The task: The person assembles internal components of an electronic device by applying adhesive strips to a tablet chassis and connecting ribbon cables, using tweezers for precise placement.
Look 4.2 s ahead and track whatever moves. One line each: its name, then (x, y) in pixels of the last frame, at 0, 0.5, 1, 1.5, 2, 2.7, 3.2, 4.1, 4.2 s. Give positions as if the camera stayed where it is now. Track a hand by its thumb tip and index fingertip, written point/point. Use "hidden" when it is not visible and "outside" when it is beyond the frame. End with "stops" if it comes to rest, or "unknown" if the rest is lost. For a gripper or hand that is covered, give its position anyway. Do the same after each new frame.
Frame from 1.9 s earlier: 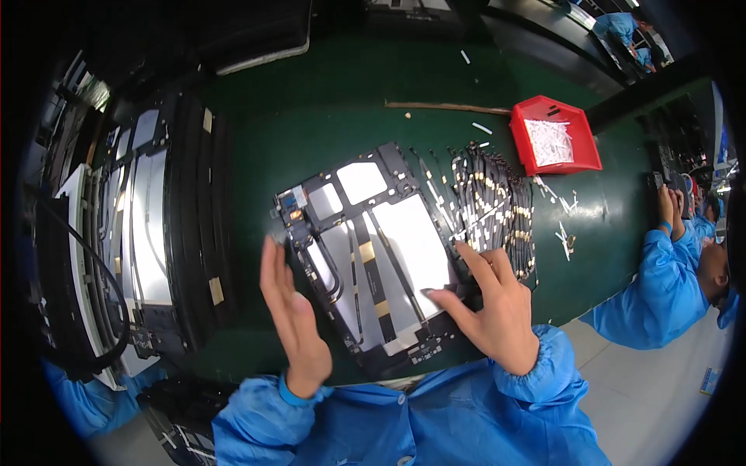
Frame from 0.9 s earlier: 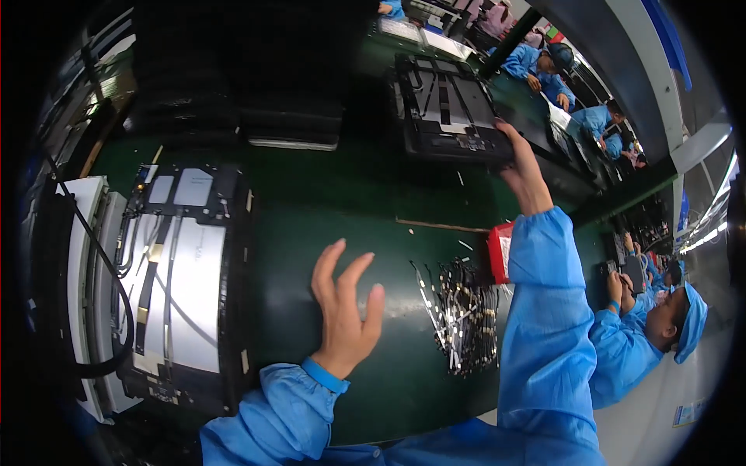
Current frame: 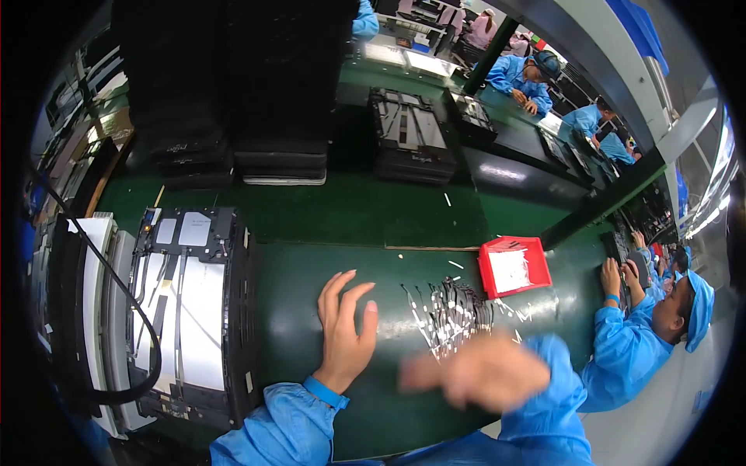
left hand: (372, 308)/(370, 287) (442, 361)/(451, 349) (462, 433)/(473, 417) (474, 412)/(482, 393) (493, 417)/(502, 394) (494, 412)/(507, 391) (495, 417)/(508, 397) stops
right hand: (455, 381)/(431, 385) (515, 427)/(483, 434) outside outside outside (530, 464)/outside (521, 430)/(502, 436) (501, 395)/(471, 387) (491, 403)/(461, 391)

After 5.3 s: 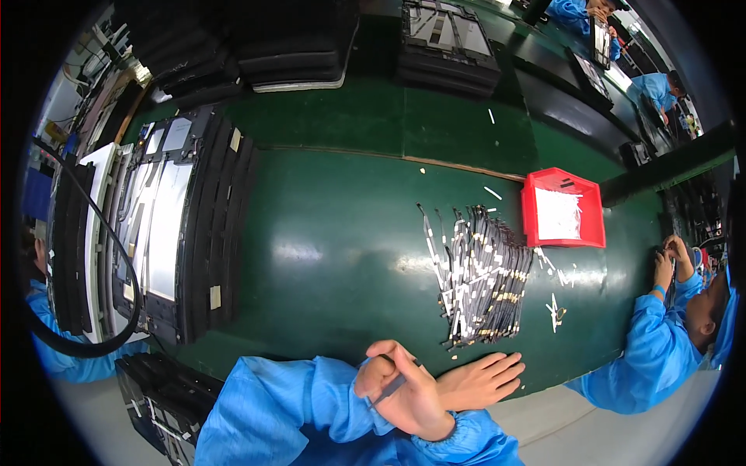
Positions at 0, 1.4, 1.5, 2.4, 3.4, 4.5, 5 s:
right hand: (405, 346)/(371, 347) (403, 345)/(392, 368) (405, 347)/(393, 368) (407, 346)/(390, 365) (390, 375)/(390, 385) unknown

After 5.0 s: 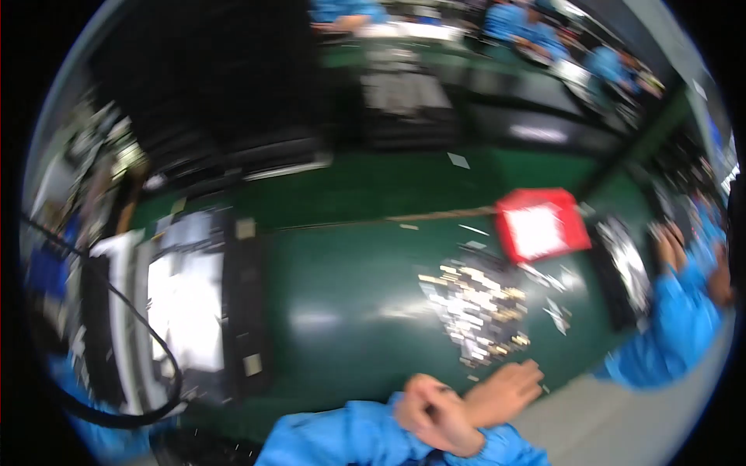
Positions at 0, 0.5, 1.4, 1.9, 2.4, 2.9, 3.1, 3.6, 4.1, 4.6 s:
black tablet chassis with silver panels: (624, 268) (624, 268) (610, 285) (622, 284) (646, 330) (400, 367) (401, 359) (393, 373) stops
thin black ribbon cable: hidden hidden hidden hidden hidden hidden hidden hidden (524, 304) (562, 352)
left hand: (522, 401)/(537, 385) (517, 406)/(533, 389) (605, 318)/(591, 293) (622, 315)/(597, 284) (623, 404)/(616, 341) (377, 450)/(340, 386) (379, 420)/(346, 379) (397, 426)/(357, 388) (389, 435)/(348, 399) (413, 463)/(405, 442)
right hand: (429, 381)/(411, 397) (608, 365)/(591, 362) (651, 296)/(639, 287) (644, 294)/(634, 282) (663, 365)/(660, 339) (500, 371)/(480, 342) (492, 355)/(485, 350) (517, 325)/(527, 325) (521, 323)/(525, 327) (554, 365)/(557, 366)

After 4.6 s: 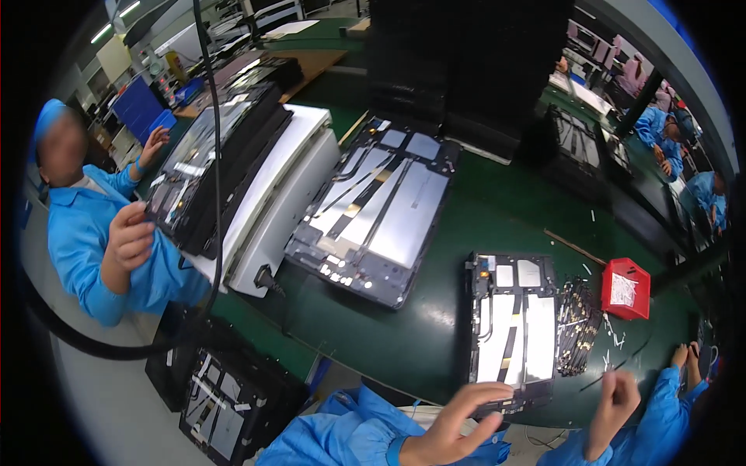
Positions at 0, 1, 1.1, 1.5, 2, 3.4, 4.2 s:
thin black ribbon cable: (613, 368) (530, 404) (522, 391) (519, 381) (516, 357) (483, 337) (476, 402)
left hand: (494, 417)/(498, 394) (471, 416)/(477, 397) (458, 415)/(465, 392) (457, 428)/(463, 390) (451, 397)/(443, 372) (456, 389)/(450, 375) (432, 420)/(432, 410)
right hand: (606, 376)/(604, 380) (509, 403)/(511, 400) (498, 396)/(500, 390) (487, 387)/(495, 379) (482, 392)/(490, 381) (482, 395)/(485, 381) (465, 401)/(477, 389)

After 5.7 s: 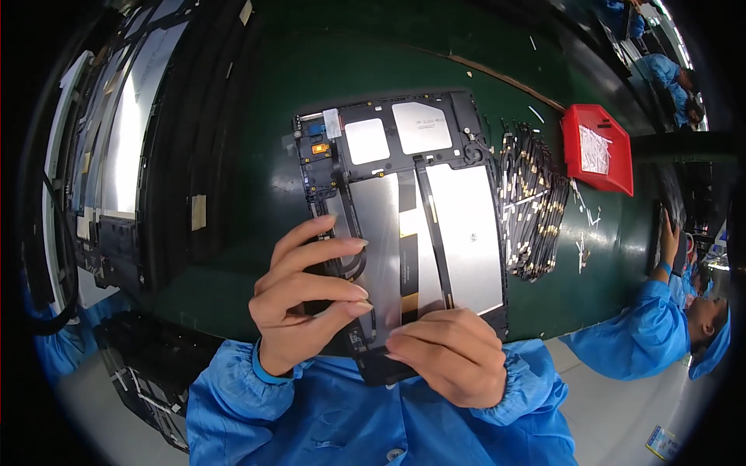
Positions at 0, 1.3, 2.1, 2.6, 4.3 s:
black tablet chassis with silver panels: (402, 227) (402, 227) (402, 227) (402, 227) outside
thin black ribbon cable: (356, 239) (380, 279) (387, 247) (384, 253) hidden
small white adhesive backing strip: (365, 304) (395, 271) hidden hidden hidden
left hand: (368, 304)/(358, 291) (380, 277)/(383, 265) (378, 336)/(381, 263) (345, 250)/(380, 222) (291, 129)/(309, 73)
right hand: (404, 357)/(395, 337) (399, 358)/(382, 343) (397, 365)/(393, 346) (366, 402)/(379, 333) outside

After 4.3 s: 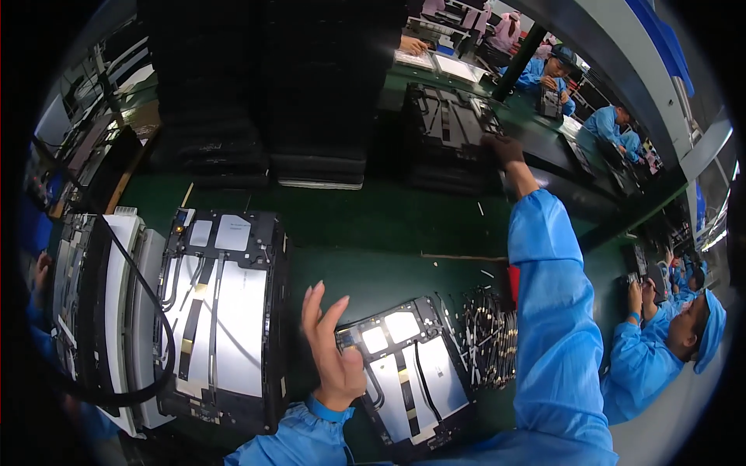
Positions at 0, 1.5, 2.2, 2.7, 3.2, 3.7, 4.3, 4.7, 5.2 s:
thin black ribbon cable: hidden (503, 346) (482, 424) (456, 451) (446, 408) (425, 400) (407, 392) (402, 392) (391, 391)
left hand: (350, 350)/(342, 299) (435, 426)/(442, 412) (451, 461)/(451, 459) outside/(432, 464) outside/(385, 446) outside/(385, 457) (381, 437)/(375, 426) (370, 439)/(368, 427) (383, 441)/(377, 431)
right hand: (481, 135)/(484, 140) (503, 367)/(505, 366) (457, 451)/(464, 446) (434, 459)/(435, 456) (414, 442)/(421, 435) (404, 439)/(412, 432) (401, 436)/(407, 427) (403, 439)/(405, 431) (402, 440)/(403, 432)

